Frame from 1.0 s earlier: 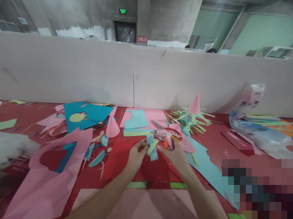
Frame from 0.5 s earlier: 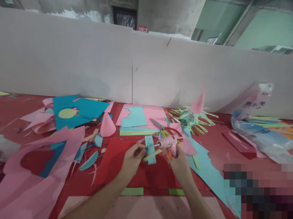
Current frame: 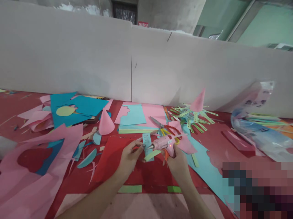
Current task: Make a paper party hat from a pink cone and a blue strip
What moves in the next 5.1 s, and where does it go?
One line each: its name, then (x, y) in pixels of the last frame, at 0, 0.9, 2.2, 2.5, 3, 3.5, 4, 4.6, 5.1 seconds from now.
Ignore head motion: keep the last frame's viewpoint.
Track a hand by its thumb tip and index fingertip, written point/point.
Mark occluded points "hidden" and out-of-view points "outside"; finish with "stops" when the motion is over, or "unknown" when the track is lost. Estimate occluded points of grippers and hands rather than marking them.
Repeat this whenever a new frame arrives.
light blue paper strip loop: (148, 147) (148, 146) (148, 143) (149, 148) (146, 140) (145, 139) (146, 139) (152, 163) (153, 162)
pink hot glue gun: (164, 144) (161, 146) (163, 147) (173, 144) (166, 140) (167, 142) (174, 139) (181, 137) (180, 137)
short green paper strip: (152, 155) (147, 158) (148, 160) (135, 175) stops
left hand: (146, 145)/(144, 147) (146, 146)/(144, 147) (144, 145)/(142, 146) (142, 144)/(141, 144) (141, 142)/(140, 142) (139, 141)/(138, 141) (138, 141)/(136, 140) (141, 155)/(135, 159) (139, 154)/(137, 157)
right hand: (165, 155)/(165, 151) (168, 158)/(167, 154) (157, 152)/(161, 153) (165, 146)/(166, 147) (164, 150)/(176, 152) (167, 149)/(175, 150) (171, 144)/(180, 150) (176, 140)/(184, 149) (175, 140)/(184, 150)

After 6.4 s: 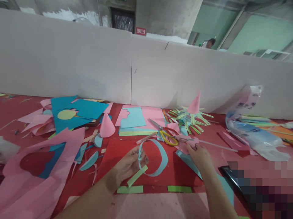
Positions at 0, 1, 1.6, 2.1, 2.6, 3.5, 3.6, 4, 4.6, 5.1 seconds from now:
light blue paper strip loop: (153, 158) (154, 162) (151, 163) (137, 157) (160, 145) (152, 155) (152, 155) (152, 154) (145, 137) (146, 113)
pink cone with green strip fringe: (194, 108) (189, 110) (183, 110) (152, 150) (152, 150) (152, 150) (152, 150) (152, 150) (150, 136) (139, 123)
left hand: (141, 154)/(140, 155) (141, 156)/(141, 157) (139, 154)/(135, 158) (129, 147)/(122, 152) unknown
right hand: (192, 151)/(186, 146) (192, 104)/(196, 102) (188, 108)/(192, 103) (165, 149)/(164, 141) (181, 144)/(177, 135) (162, 151)/(164, 148) (163, 151)/(163, 148) (160, 150)/(160, 142) (152, 136)/(150, 130) (174, 129)/(172, 127)

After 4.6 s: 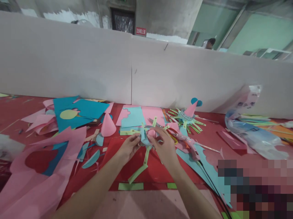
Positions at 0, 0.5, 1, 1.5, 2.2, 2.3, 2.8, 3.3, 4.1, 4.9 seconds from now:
light blue paper strip loop: (145, 136) (147, 113) (157, 131) (159, 133) (152, 133) (153, 133) (155, 135) (156, 137) (153, 133) (154, 129)
pink hot glue gun: (189, 144) (188, 144) (188, 144) (184, 141) (176, 136) (176, 135) (176, 135) (177, 134) (182, 134) (193, 139)
pink cone with green strip fringe: (151, 135) (139, 123) (139, 120) stops
left hand: (142, 137)/(141, 137) (137, 111)/(139, 110) (154, 130)/(153, 132) (156, 131)/(155, 132) (150, 131)/(150, 132) (150, 131)/(150, 132) (152, 133)/(152, 135) (153, 136)/(153, 136) (149, 131)/(150, 133) (150, 131)/(152, 132)
right hand: (152, 135)/(150, 130) (173, 128)/(172, 126) (189, 142)/(193, 145) unknown

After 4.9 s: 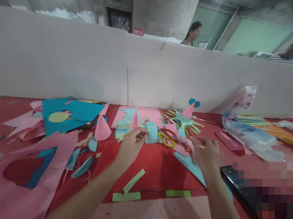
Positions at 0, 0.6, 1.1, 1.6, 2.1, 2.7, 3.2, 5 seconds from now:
left hand: (147, 135)/(149, 135) (145, 131)/(147, 133) (148, 132)/(148, 133) (149, 135)/(148, 138) (150, 136)/(149, 139) (149, 137)/(149, 138) (151, 139)/(150, 141) (150, 136)/(146, 141)
right hand: (190, 138)/(195, 139) (156, 124)/(155, 129) (155, 128)/(156, 134) (155, 130)/(155, 134) (154, 133)/(154, 136) (153, 137)/(154, 137) (154, 135)/(154, 137) (151, 131)/(152, 134)

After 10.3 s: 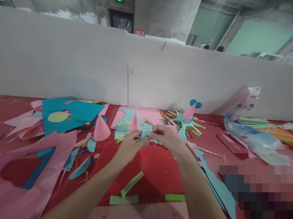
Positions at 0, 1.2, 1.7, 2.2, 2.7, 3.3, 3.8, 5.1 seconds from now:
light blue paper strip loop: (146, 134) (149, 136) (151, 136) (149, 143) (151, 134) (150, 128) (150, 128) (179, 118)
left hand: (148, 137)/(143, 143) (148, 139)/(144, 144) (147, 136)/(146, 142) (143, 131)/(143, 136) (147, 132)/(145, 129) (139, 128)/(139, 123) (137, 133)/(140, 120) (138, 115)/(137, 109)
right hand: (149, 133)/(152, 137) (152, 132)/(155, 136) (156, 125)/(158, 133) (156, 135)/(151, 128) (159, 128)/(157, 124) (162, 129)/(160, 123) (164, 132)/(162, 123) (178, 121)/(177, 115)

